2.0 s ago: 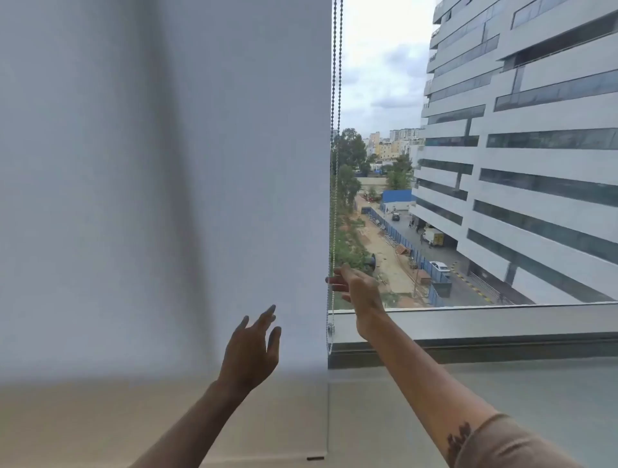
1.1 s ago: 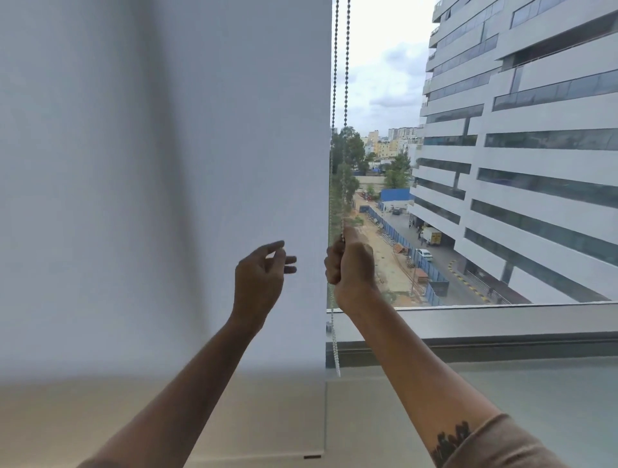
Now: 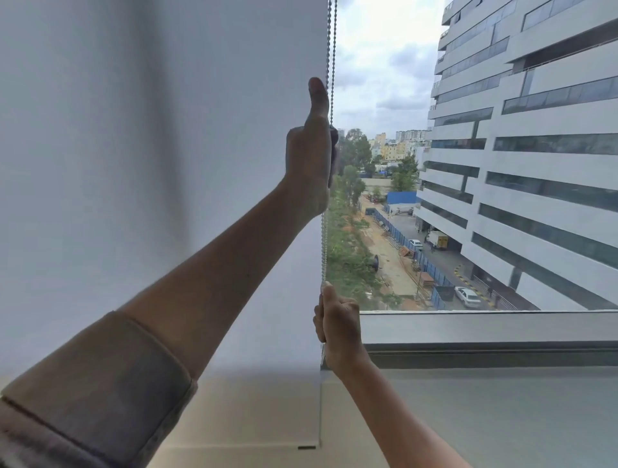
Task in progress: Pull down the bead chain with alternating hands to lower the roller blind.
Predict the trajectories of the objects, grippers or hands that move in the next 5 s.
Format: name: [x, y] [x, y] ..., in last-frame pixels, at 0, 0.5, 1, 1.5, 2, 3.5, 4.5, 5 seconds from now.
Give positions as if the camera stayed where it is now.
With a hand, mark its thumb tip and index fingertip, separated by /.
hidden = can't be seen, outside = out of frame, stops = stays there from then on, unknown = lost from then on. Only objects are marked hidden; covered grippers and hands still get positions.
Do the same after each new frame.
white bead chain loop: [326, 217] [328, 164] [328, 195] [331, 206] [336, 182] [319, 181] [337, 199] [343, 177]
white roller blind: [161, 224] [160, 218] [164, 213] [161, 208] [162, 204] [156, 180] [161, 163] [163, 154]
left hand: [319, 86]/[327, 148] [325, 171]/[318, 224] [328, 245]/[321, 296] [330, 290]/[315, 333] [319, 325]/[325, 361] [311, 150]/[323, 210] [336, 299]/[320, 352] [316, 330]/[323, 367]
right hand: [324, 289]/[336, 311] [339, 280]/[323, 294] [345, 166]/[319, 177] [344, 122]/[322, 140] [337, 185]/[345, 212] [317, 313]/[315, 342] [344, 112]/[333, 121] [340, 170]/[349, 187]

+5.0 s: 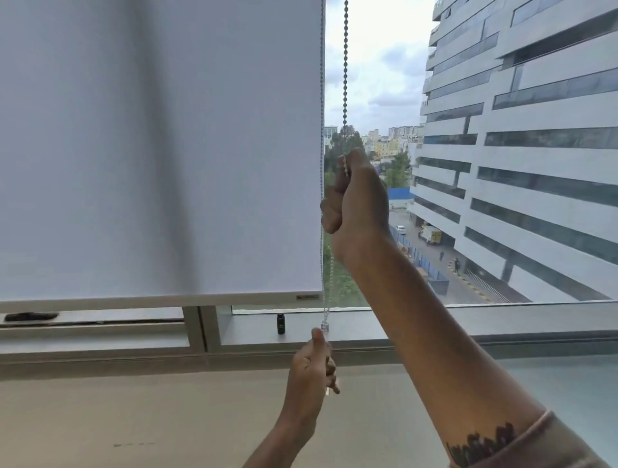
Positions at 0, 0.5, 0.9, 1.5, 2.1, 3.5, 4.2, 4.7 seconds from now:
white bead chain loop: [345, 174] [332, 186] [324, 193] [325, 174] [327, 190] [346, 174] [332, 183] [331, 190]
white roller blind: [161, 152] [158, 139] [158, 126] [151, 101] [149, 89] [134, 56] [138, 37] [142, 30]
left hand: [320, 327]/[328, 363] [268, 172]/[304, 187] [299, 53]/[339, 104] [320, 138]/[328, 198] [327, 229]/[339, 279] [317, 328]/[341, 345] [297, 117]/[343, 144] [309, 124]/[345, 180]
right hand: [342, 167]/[353, 183] [326, 229]/[334, 253] [316, 289]/[328, 312] [315, 334]/[323, 363] [350, 187]/[329, 197] [346, 176]/[352, 201] [328, 259]/[338, 285] [327, 288]/[337, 312]

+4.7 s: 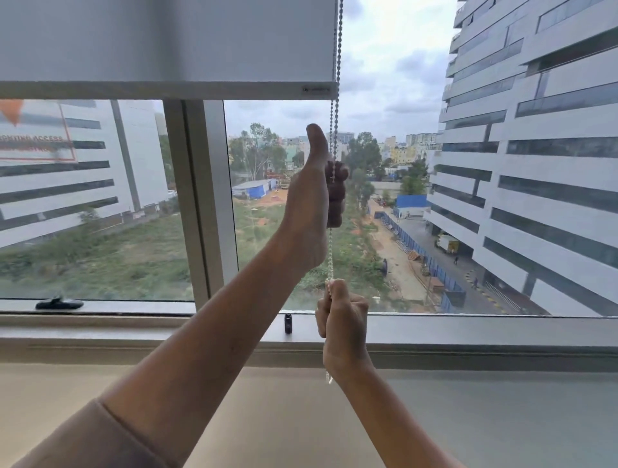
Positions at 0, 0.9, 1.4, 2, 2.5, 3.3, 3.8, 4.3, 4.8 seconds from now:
white bead chain loop: [333, 193] [332, 186] [334, 185] [337, 179] [345, 172] [333, 188] [327, 192] [324, 189] [319, 188]
white roller blind: [169, 49] [173, 18] [163, 0] outside hidden hidden hidden hidden hidden
left hand: [314, 132]/[345, 184] [330, 251]/[343, 303] [336, 294]/[325, 344] [333, 318]/[315, 361] [315, 310]/[329, 348] [287, 91]/[332, 129] [310, 66]/[327, 127] [312, 147]/[313, 196] [317, 220]/[341, 255]
right hand: [329, 287]/[337, 309] [346, 254]/[330, 268] [347, 154]/[325, 161] [344, 151]/[337, 156] [344, 166]/[349, 191] [326, 263]/[334, 282] [325, 298]/[330, 321] [315, 325]/[330, 348] [336, 231]/[322, 244]

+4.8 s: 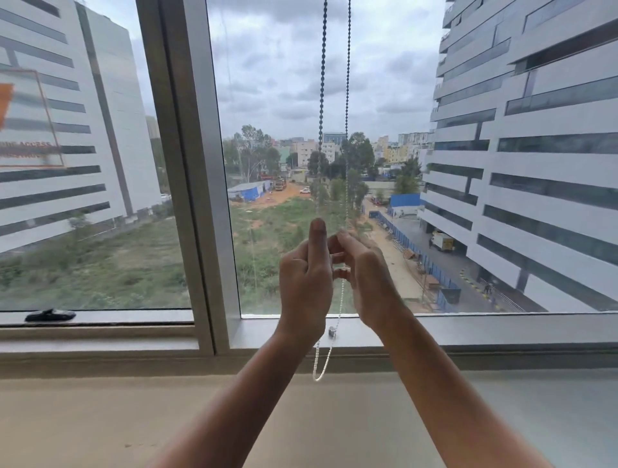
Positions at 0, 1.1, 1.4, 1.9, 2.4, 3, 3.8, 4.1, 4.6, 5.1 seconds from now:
white bead chain loop: [321, 193] [343, 188] [348, 185] [343, 193] [333, 195] [336, 182] [329, 173] [330, 168] [339, 168] [346, 203]
left hand: [319, 226]/[345, 261] [338, 319]/[323, 361] [339, 341]/[350, 372] [281, 194]/[319, 207] [305, 84]/[361, 128] [332, 176]/[337, 230] [327, 187]/[326, 247] [329, 186]/[325, 246] [332, 191]/[339, 248] [343, 288]/[363, 301]
right hand: [338, 236]/[324, 249] [349, 146]/[359, 164] [343, 181]/[354, 206] [340, 231]/[349, 255] [327, 276]/[337, 298] [319, 321]/[332, 341] [350, 87]/[318, 100] [334, 61]/[317, 63] [347, 71]/[328, 81] [344, 212]/[333, 225]

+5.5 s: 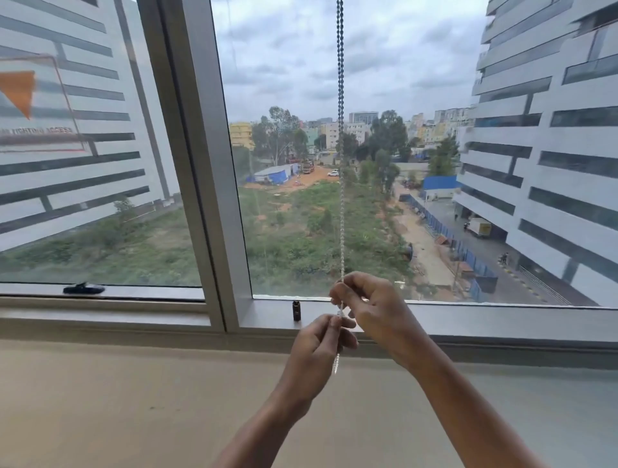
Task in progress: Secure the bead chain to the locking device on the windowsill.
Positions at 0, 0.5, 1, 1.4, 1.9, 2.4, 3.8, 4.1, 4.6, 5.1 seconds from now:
white bead chain loop: [342, 198] [343, 204] [358, 221] [360, 225] [372, 236] [400, 260] [390, 272] [392, 271] [380, 270] [379, 267]
black chain lock body: [296, 311] [296, 311] [296, 311] [296, 311] [294, 308] [307, 325] [309, 322] [306, 321] [294, 328] [293, 325]
left hand: [337, 318]/[354, 328] [314, 338]/[315, 338] [298, 330]/[288, 315] [300, 315]/[291, 298] [302, 317]/[302, 305] [314, 337]/[313, 316] [318, 334]/[310, 317] [315, 333]/[306, 317] [304, 341]/[295, 323] [303, 336]/[293, 318]
right hand: [340, 287]/[336, 298] [348, 332]/[350, 338] [347, 339]/[347, 339] [336, 339]/[337, 338] [336, 338]/[334, 335] [327, 325]/[324, 320] [337, 336]/[336, 323] [344, 327]/[344, 317] [339, 316]/[336, 308] [328, 313]/[328, 308]

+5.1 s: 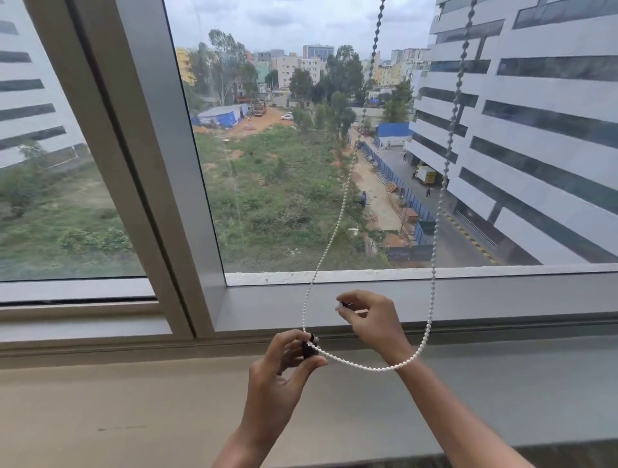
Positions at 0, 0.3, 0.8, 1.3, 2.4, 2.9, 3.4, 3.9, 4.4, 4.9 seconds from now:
white bead chain loop: [435, 256] [452, 257] [469, 255] [460, 255] [462, 258] [465, 262] [468, 266] [448, 270] [444, 271] [450, 270]
black chain lock body: [309, 347] [317, 337] [325, 326] [326, 327] [326, 333] [329, 339] [330, 344] [329, 345] [333, 347] [328, 344]
small silver-white lock cap: [343, 306] [335, 301] [331, 305] [328, 303] [330, 318] [332, 326] [332, 333] [333, 333] [338, 340] [332, 335]
left hand: [322, 359]/[307, 336] [330, 347]/[314, 323] [335, 338]/[314, 308] [336, 339]/[313, 305] [342, 341]/[313, 300] [344, 348]/[316, 303] [344, 351]/[318, 311] [339, 352]/[322, 306] [342, 355]/[345, 341] [335, 350]/[341, 326]
right hand: [340, 308]/[339, 301] [339, 307]/[338, 293] [339, 312]/[335, 293] [340, 310]/[334, 292] [339, 315]/[325, 305] [339, 318]/[326, 312] [339, 325]/[326, 320] [338, 330]/[329, 322] [343, 334]/[332, 333] [342, 332]/[329, 326]

